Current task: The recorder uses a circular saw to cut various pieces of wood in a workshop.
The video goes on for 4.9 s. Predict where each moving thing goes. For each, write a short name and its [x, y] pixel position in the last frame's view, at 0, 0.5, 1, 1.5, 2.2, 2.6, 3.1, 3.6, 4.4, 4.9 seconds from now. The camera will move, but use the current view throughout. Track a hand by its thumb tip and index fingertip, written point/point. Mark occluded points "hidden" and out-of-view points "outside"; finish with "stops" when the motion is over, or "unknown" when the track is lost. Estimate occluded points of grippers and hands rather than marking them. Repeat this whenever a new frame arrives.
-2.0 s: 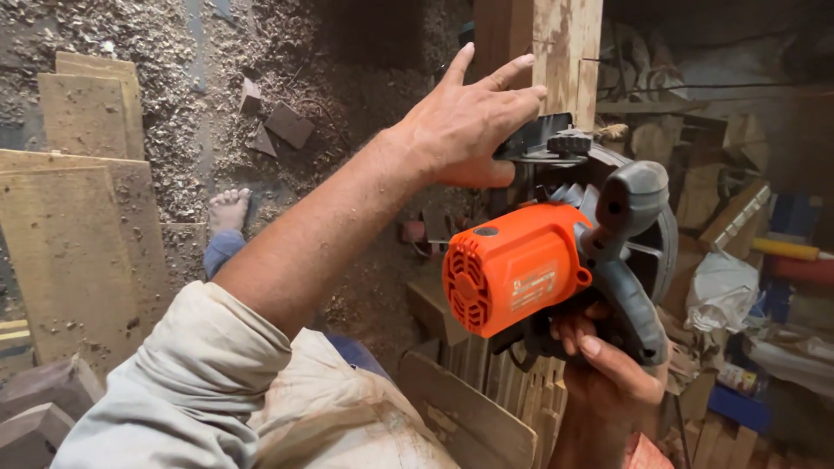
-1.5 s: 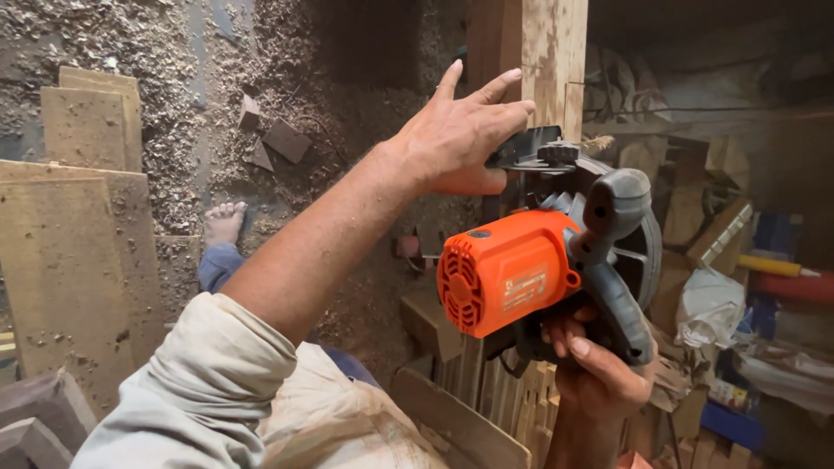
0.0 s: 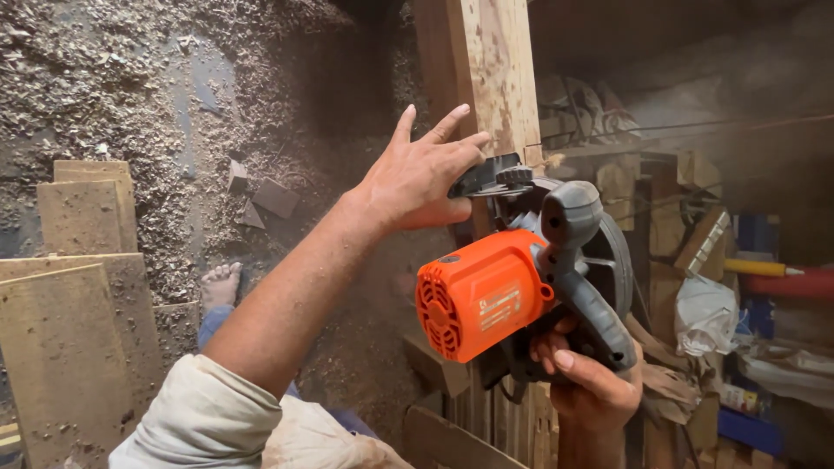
orange and grey circular saw: [532, 278] [533, 274] [533, 274] [535, 273] [536, 269] [529, 269] [525, 385] [559, 433] [574, 318] [557, 277]
small wooden offcut block: hidden hidden hidden hidden hidden hidden [496, 189] [485, 104] [442, 182] [407, 173]
left hand: [454, 209]/[475, 165] [456, 205]/[478, 162] [456, 204]/[478, 163] [458, 201]/[478, 159] [458, 199]/[480, 157] [461, 200]/[482, 151] [458, 148]/[421, 98] [523, 136]/[446, 88] [492, 213]/[429, 151] [464, 218]/[372, 172]
right hand: [573, 359]/[566, 319] [576, 360]/[567, 320] [574, 357]/[570, 319] [576, 356]/[569, 316] [576, 358]/[570, 316] [571, 354]/[563, 312] outside/[559, 424] outside [585, 365]/[591, 353] [569, 320]/[572, 299]

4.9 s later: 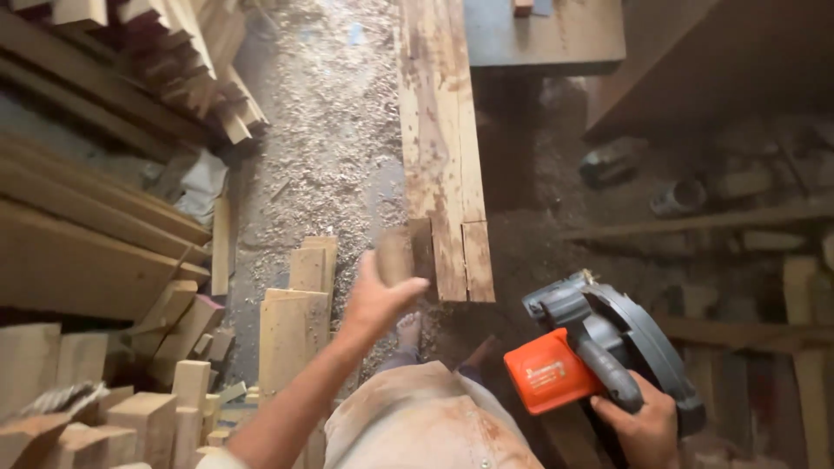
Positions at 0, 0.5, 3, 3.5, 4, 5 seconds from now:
orange and grey circular saw: [599, 354] [608, 333] [586, 293] [561, 304] [566, 285] [566, 285]
long wooden beam: [440, 137] [440, 137] hidden hidden hidden [471, 95]
small wooden offcut block: [395, 255] [321, 222] hidden hidden hidden hidden
left hand: [423, 284]/[385, 255] [445, 252]/[389, 234] unknown
right hand: [595, 399]/[605, 379] [607, 376]/[616, 355] [558, 331]/[559, 332] [536, 332]/[535, 336] [525, 325]/[525, 325] [508, 229]/[498, 213]

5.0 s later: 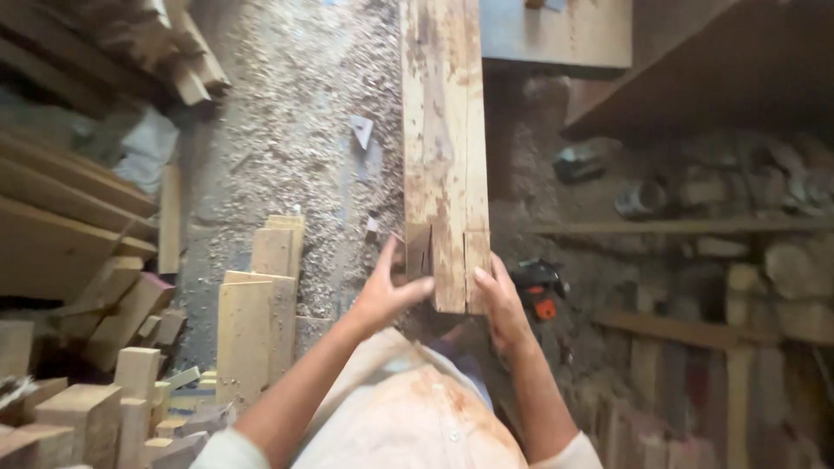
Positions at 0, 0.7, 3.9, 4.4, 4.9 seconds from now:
orange and grey circular saw: [538, 288] [538, 288] [662, 329] [707, 408] outside
long wooden beam: [444, 143] [403, 137] hidden [495, 33] [466, 87]
left hand: [427, 283]/[388, 235] [400, 266]/[376, 234] unknown
right hand: [482, 268]/[473, 246] [431, 295]/[426, 272] [644, 334]/[667, 317] unknown

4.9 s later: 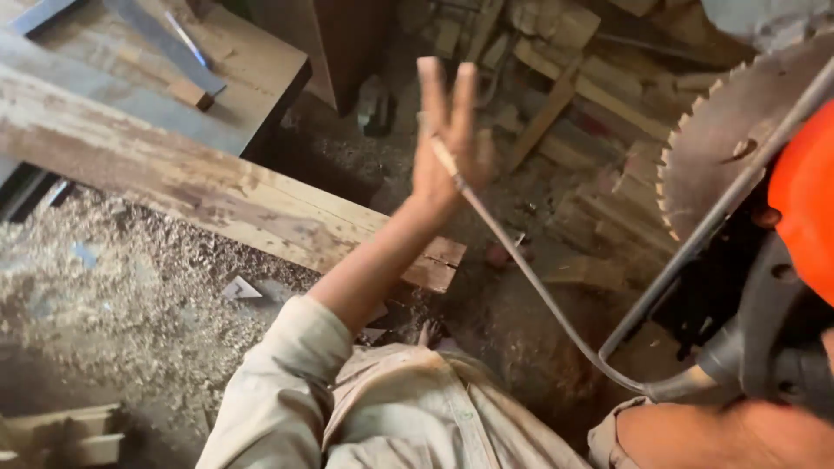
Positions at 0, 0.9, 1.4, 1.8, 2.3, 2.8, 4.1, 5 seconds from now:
orange and grey circular saw: [762, 221] [548, 358] [529, 346] [527, 336] [533, 341] [537, 345] [553, 333] [556, 309]
long wooden beam: [208, 185] [366, 223] [359, 223] [354, 224] [367, 221] [366, 219] [361, 214] [356, 212]
left hand: [476, 128]/[463, 67] [515, 280]/[525, 240] [514, 292]/[533, 251] [514, 285]/[527, 246] [509, 281]/[523, 246] [501, 283]/[518, 231] [480, 269]/[476, 216] [478, 270]/[474, 217]
right hand: [794, 315]/outside [536, 404]/[550, 386] [524, 389]/[532, 380] [526, 380]/[533, 372] [531, 389]/[537, 376] [536, 394]/[543, 383] [552, 380]/[559, 370] [558, 353]/[563, 343]

